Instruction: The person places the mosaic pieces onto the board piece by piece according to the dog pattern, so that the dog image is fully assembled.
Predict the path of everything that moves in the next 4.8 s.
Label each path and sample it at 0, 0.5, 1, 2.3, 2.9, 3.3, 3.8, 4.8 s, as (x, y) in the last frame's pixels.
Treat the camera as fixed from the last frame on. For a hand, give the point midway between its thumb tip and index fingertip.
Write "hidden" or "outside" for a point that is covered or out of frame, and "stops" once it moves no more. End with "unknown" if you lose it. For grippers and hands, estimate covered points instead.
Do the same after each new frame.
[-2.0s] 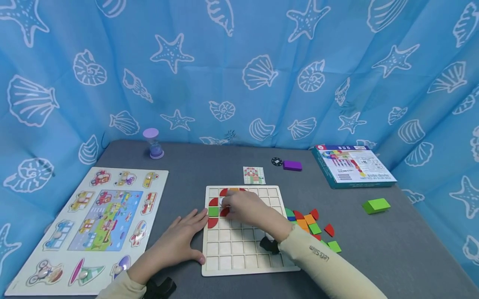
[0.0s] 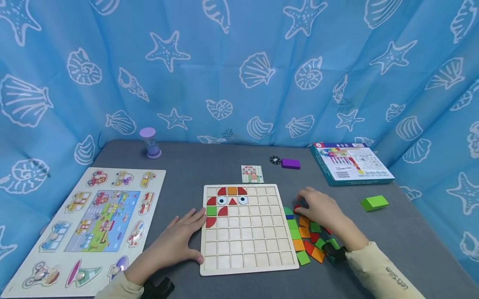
red quarter-circle tile: (298, 209) (292, 205) (255, 208) (224, 221) stops
red quarter-circle tile: (314, 212) (314, 212) (314, 212) (314, 212) (316, 211) (317, 211) (312, 208) (288, 201)
right hand: (301, 209) (298, 210) (261, 213) (232, 220) (299, 205) (320, 212) (315, 210) (290, 204)

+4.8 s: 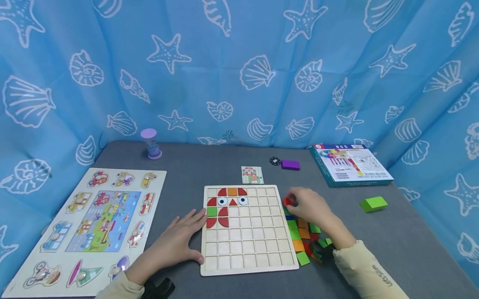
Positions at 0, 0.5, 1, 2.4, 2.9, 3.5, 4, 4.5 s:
red quarter-circle tile: (288, 202) (244, 208) (242, 209) (245, 212) stops
red quarter-circle tile: (327, 229) (327, 229) (327, 229) (328, 227) (328, 223) (324, 225) (322, 220) (253, 219)
right hand: (290, 205) (249, 212) (241, 211) (330, 229) (329, 227) (326, 226) (320, 223) (257, 222)

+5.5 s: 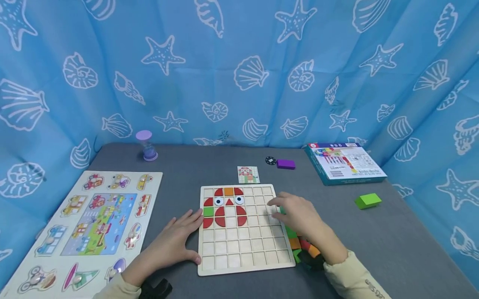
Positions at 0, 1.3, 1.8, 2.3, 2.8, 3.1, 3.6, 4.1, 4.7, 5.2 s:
orange square tile: hidden (279, 206) (231, 221) stops
green square tile: (289, 223) (289, 223) (289, 223) (288, 223) (288, 224) (288, 223) (288, 221) (255, 224) (231, 233) (232, 232)
right hand: (274, 214) (281, 211) (234, 222) (251, 216) (293, 225) (290, 226) (290, 225) (256, 227) (233, 236) (285, 233)

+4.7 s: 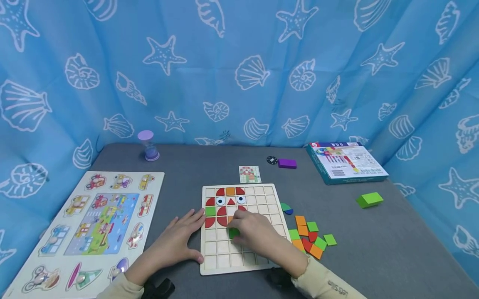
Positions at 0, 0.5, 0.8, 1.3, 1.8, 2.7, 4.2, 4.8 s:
green square tile: (294, 234) (294, 234) (294, 234) (294, 228) (244, 244) (235, 245) stops
green square tile: (302, 257) (302, 257) (302, 257) (302, 257) (302, 257) (302, 257) (295, 248) (236, 260)
right hand: (235, 235) (287, 232) (295, 236) (295, 232) (247, 246) (237, 249) (295, 252) (240, 263)

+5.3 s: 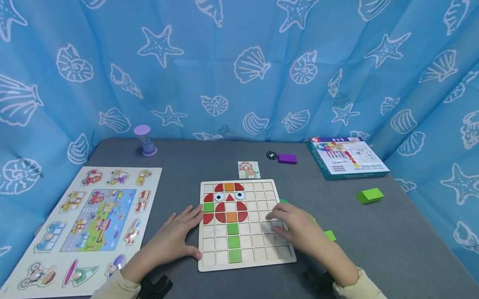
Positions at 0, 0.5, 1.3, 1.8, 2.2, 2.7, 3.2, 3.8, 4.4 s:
orange square tile: (300, 216) (299, 216) (258, 225) (244, 227) stops
orange square tile: (303, 226) (303, 226) (303, 226) (303, 226) (303, 226) (303, 226) (297, 223) (247, 240) (246, 241)
right hand: (273, 227) (299, 216) (260, 227) (245, 230) (263, 224) (305, 230) (298, 227) (250, 242) (249, 243)

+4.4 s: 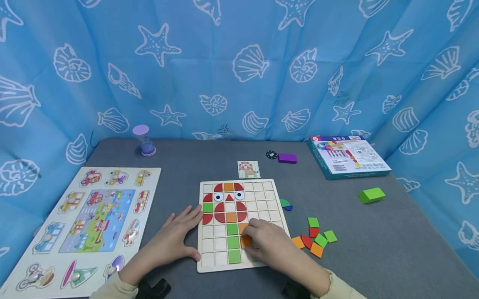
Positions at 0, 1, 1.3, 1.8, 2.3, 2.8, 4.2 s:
orange square tile: (317, 250) (317, 249) (318, 252) (268, 231) (255, 227) stops
orange square tile: (298, 242) (298, 242) (298, 242) hidden hidden hidden (261, 239)
right hand: (249, 244) (317, 253) (316, 255) (268, 234) (255, 230) (269, 228) (263, 243)

